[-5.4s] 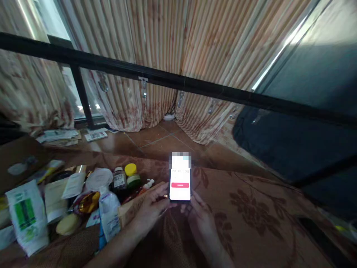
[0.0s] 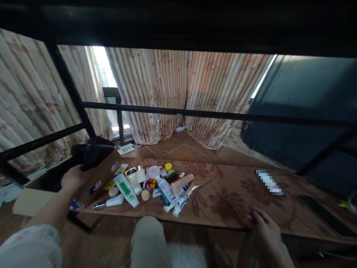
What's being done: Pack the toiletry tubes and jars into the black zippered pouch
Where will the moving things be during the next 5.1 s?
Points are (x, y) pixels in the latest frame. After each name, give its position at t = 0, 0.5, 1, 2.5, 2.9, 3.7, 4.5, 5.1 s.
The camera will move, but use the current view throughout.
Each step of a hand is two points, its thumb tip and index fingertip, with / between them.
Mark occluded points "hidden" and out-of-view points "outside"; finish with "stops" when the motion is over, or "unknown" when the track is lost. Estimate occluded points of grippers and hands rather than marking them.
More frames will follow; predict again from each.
black mesh zippered pouch: hidden (69, 145) hidden (213, 170) (213, 175) (213, 177) (211, 177) (210, 177)
right hand: (253, 212)/(252, 209) (251, 211)/(250, 209) (240, 202)/(237, 201) (216, 174)/(213, 177) (225, 171)/(224, 171) (221, 174)/(223, 165) stops

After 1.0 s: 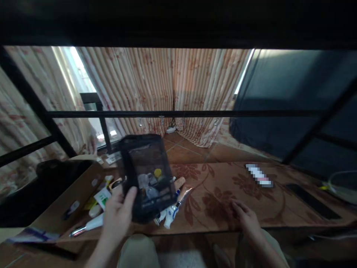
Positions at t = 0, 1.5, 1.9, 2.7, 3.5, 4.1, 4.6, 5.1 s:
black mesh zippered pouch: hidden (203, 171) (204, 176) (204, 179) stops
right hand: (232, 202)/(230, 201) (206, 175)/(205, 178) (215, 171)/(215, 171) (211, 175)/(213, 165) (210, 175)/(211, 166) (210, 174)/(211, 167) (210, 174)/(211, 167) (213, 177)/(213, 171)

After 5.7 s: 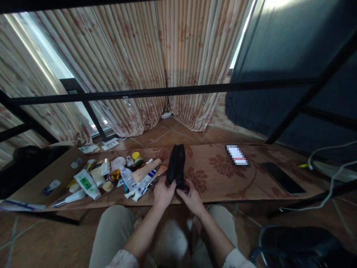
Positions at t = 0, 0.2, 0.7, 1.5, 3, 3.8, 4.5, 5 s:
left hand: (174, 182)/(172, 180) (180, 187)/(176, 187) (179, 186)/(176, 185) (176, 184)/(174, 183) (171, 181)/(174, 183) (168, 181)/(169, 182) (168, 181)/(169, 178) (167, 181)/(169, 179)
right hand: (179, 192)/(182, 180) (181, 194)/(181, 184) (184, 189)/(180, 186) (196, 196)/(191, 191) (185, 181)/(181, 182) (187, 182)/(183, 190) stops

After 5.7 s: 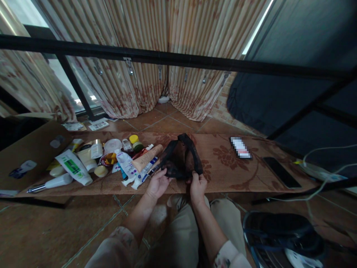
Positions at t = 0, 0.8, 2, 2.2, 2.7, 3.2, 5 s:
black mesh zippered pouch: (181, 158) (183, 154) (186, 151) (185, 151) (184, 153) (188, 152) (182, 154)
left hand: (167, 170)/(167, 164) (165, 170)/(169, 165) (188, 164)/(196, 159) (186, 161)/(194, 161) (187, 159)/(188, 162) (193, 156)/(194, 160) (185, 176)/(182, 164)
right hand: (194, 171)/(191, 178) (191, 171)/(191, 168) (183, 174)/(190, 165) (183, 174)/(190, 165) (191, 171)/(191, 166) (194, 170)/(192, 167) (188, 172)/(188, 165)

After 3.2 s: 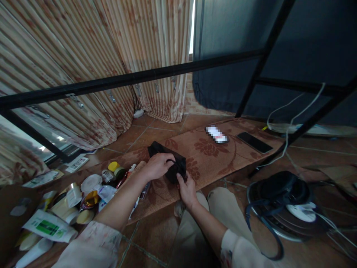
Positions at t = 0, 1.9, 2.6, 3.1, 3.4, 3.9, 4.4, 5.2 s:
left hand: (172, 163)/(175, 166) (173, 184)/(167, 173) (171, 185)/(166, 175) (171, 185)/(173, 182) (162, 185)/(165, 182) (165, 186)/(165, 186) (165, 184)/(164, 181) (168, 185)/(164, 184)
right hand: (179, 175)/(178, 172) (173, 180)/(173, 172) (177, 175)/(173, 179) (180, 174)/(176, 186) (174, 181)/(177, 169) (174, 179)/(173, 184) (174, 183)/(172, 178) (175, 183)/(172, 180)

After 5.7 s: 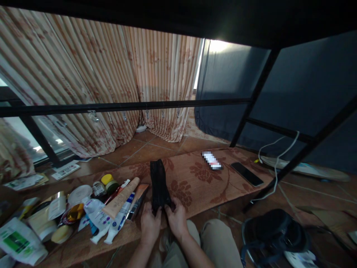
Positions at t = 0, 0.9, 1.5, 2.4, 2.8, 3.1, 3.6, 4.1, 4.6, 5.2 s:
left hand: (159, 207)/(157, 204) (159, 208)/(157, 206) (159, 209)/(157, 207) (159, 209)/(159, 206) (159, 209)/(159, 210) stops
right hand: (168, 206)/(166, 202) (168, 207)/(166, 203) (168, 206)/(166, 202) (168, 205)/(169, 211) (164, 210)/(164, 209) (166, 207)/(165, 212) stops

